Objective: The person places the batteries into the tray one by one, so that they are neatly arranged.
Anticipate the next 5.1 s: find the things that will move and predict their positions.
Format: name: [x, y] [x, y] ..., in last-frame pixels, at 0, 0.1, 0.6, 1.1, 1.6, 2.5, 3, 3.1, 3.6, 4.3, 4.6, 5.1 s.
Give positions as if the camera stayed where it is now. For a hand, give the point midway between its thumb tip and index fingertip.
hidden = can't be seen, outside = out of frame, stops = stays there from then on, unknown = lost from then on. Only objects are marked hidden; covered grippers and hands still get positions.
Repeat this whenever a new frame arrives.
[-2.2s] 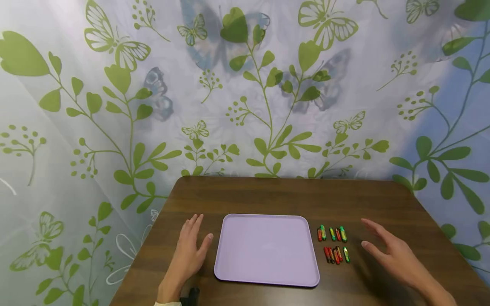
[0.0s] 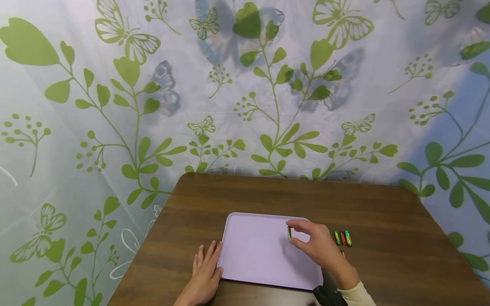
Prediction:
green and yellow battery: [289, 232] [281, 232] [246, 232] [230, 237] [225, 245] stops
right hand: [292, 233] [283, 233] [248, 233] [231, 238] [226, 245] [273, 235] [316, 241] [323, 242] [340, 255] [345, 261] [346, 261] [343, 254]

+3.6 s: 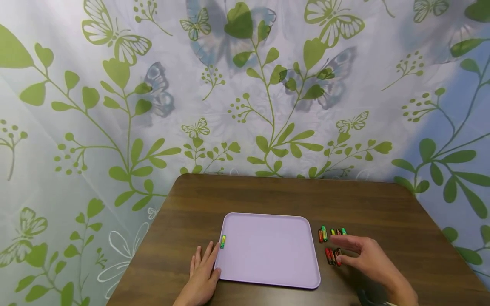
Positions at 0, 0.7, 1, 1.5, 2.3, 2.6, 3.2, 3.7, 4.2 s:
red and black battery: [340, 254] [340, 254] [340, 256] [338, 249] [286, 227] [263, 224] [235, 237] [227, 244] [225, 243]
right hand: [337, 250] [342, 256] [342, 256] [340, 249] [288, 226] [264, 224] [237, 238] [227, 244] [225, 244]

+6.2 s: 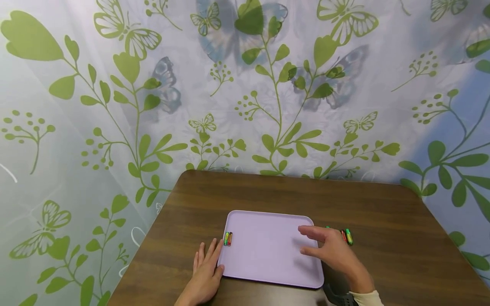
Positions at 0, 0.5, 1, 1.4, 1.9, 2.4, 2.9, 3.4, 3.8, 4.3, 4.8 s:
red and black battery: [343, 260] [343, 260] [343, 260] [343, 260] [340, 256] [315, 241] [285, 227] [262, 225] [245, 230] [233, 239] [233, 240]
right hand: [303, 241] [324, 249] [339, 257] [339, 260] [341, 257] [317, 241] [287, 227] [264, 226] [246, 232] [236, 239] [232, 242]

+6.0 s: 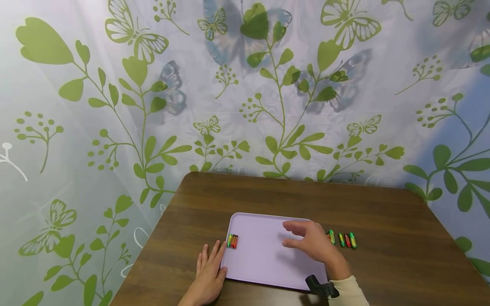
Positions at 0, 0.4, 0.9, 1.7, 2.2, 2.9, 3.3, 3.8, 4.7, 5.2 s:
red and black battery: hidden hidden hidden [339, 260] [336, 252] [290, 233] [270, 231] [251, 235] [239, 241] [239, 242]
right hand: [286, 235] [308, 243] [329, 251] [339, 260] [336, 254] [293, 235] [271, 233] [252, 236] [237, 242] [247, 237]

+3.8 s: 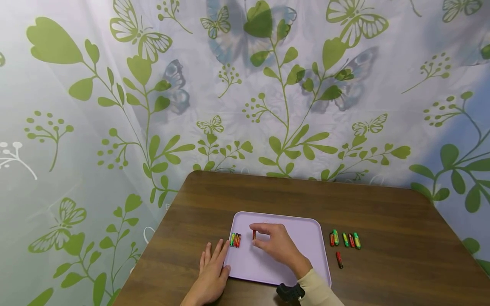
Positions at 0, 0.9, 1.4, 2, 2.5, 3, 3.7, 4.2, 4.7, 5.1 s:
red and black battery: [254, 235] [242, 240] stops
red and black battery: [339, 259] [339, 259] [339, 259] [339, 259] [339, 259] [339, 259] [339, 259] [339, 259] [333, 249] [311, 235]
right hand: [255, 236] [240, 242] [251, 236] [286, 227] [313, 230] [331, 242] [340, 257] [341, 261] [335, 250] [314, 236]

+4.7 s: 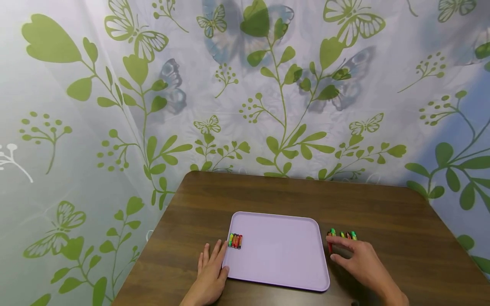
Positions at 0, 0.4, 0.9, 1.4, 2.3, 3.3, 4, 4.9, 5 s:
red and black battery: [331, 248] [309, 235] [276, 233] [254, 238] [244, 241] [240, 244] stops
right hand: [333, 250] [312, 236] [279, 234] [257, 240] [244, 243] [292, 238] [346, 242] [355, 246] [356, 246]

